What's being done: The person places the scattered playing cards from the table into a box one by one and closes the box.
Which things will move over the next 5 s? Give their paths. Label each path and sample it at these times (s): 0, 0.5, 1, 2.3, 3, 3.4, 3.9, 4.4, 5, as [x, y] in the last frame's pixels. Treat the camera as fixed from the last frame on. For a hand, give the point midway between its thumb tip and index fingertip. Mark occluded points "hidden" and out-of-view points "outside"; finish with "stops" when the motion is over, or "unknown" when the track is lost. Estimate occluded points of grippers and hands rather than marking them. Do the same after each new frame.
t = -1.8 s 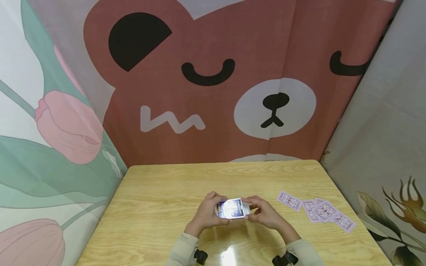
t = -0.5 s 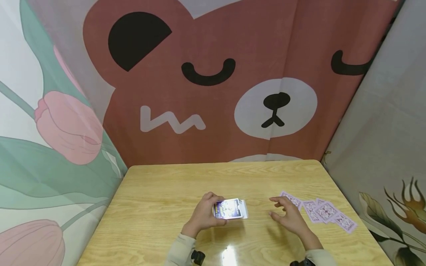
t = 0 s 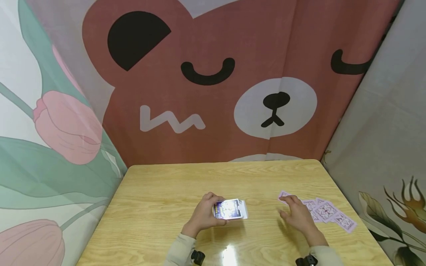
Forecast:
pink-backed playing card: [290, 200] [290, 200] [290, 199] [291, 198] [292, 198] [289, 199] [285, 197] [279, 197] [271, 197]
right hand: [281, 205] [291, 203] [296, 202] [301, 199] [303, 198] [301, 199] [297, 196] [291, 196] [283, 195]

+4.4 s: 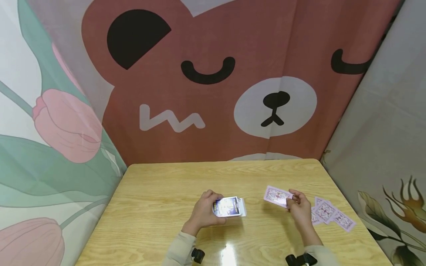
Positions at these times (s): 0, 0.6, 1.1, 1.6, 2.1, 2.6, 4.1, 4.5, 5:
pink-backed playing card: [278, 197] [270, 196] [262, 196] [255, 198] [252, 202] [250, 205] [243, 206] [242, 207] [239, 208]
right hand: [291, 196] [282, 194] [273, 194] [267, 196] [263, 200] [260, 201] [255, 202] [255, 205] [250, 205]

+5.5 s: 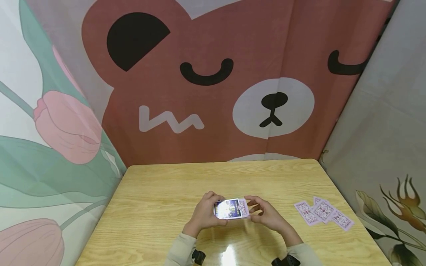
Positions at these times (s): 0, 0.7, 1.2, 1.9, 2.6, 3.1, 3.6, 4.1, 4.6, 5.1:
right hand: [248, 208] [247, 209] [244, 209] [245, 209] [265, 207] [278, 207] [292, 207] [304, 208] [321, 207] [329, 214]

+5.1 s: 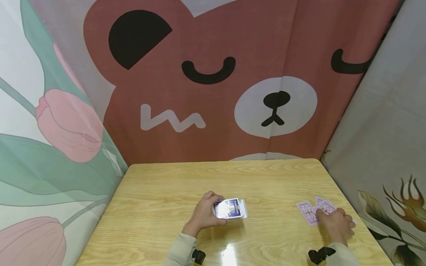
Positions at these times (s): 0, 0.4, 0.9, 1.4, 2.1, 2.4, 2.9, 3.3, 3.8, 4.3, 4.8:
pink-backed playing card: [326, 210] [321, 208] [313, 204] [310, 204] [309, 204] [310, 204] [310, 200] [309, 199] [304, 199] [298, 197] [293, 198]
pink-backed playing card: [309, 213] [306, 214] [301, 214] [300, 214] [302, 216] [305, 217] stops
pink-backed playing card: [342, 218] [340, 217] [333, 212] stops
pink-backed playing card: [322, 200] [318, 199] [310, 197] [309, 197] hidden hidden hidden hidden hidden hidden hidden
right hand: [331, 214] [321, 212] [314, 208] [315, 214] [316, 211] [318, 208] [320, 202] [320, 202] [315, 202] [312, 201] [306, 200]

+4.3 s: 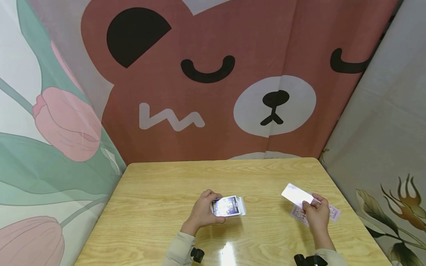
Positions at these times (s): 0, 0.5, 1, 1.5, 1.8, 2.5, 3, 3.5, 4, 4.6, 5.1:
pink-backed playing card: [297, 196] [291, 197] [284, 195] [277, 195] [272, 196] [263, 197] [256, 198] [254, 201] [254, 201] [251, 205] [246, 206]
right hand: [311, 200] [304, 199] [297, 195] [289, 195] [284, 195] [275, 196] [269, 196] [266, 198] [266, 199] [262, 201] [260, 201]

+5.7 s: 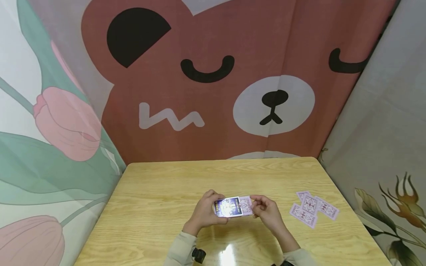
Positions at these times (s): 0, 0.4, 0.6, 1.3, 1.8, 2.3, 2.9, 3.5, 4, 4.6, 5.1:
right hand: [254, 204] [254, 205] [252, 205] [249, 205] [247, 207] [244, 207] [255, 204] [271, 204] [283, 202] [298, 203] [306, 204]

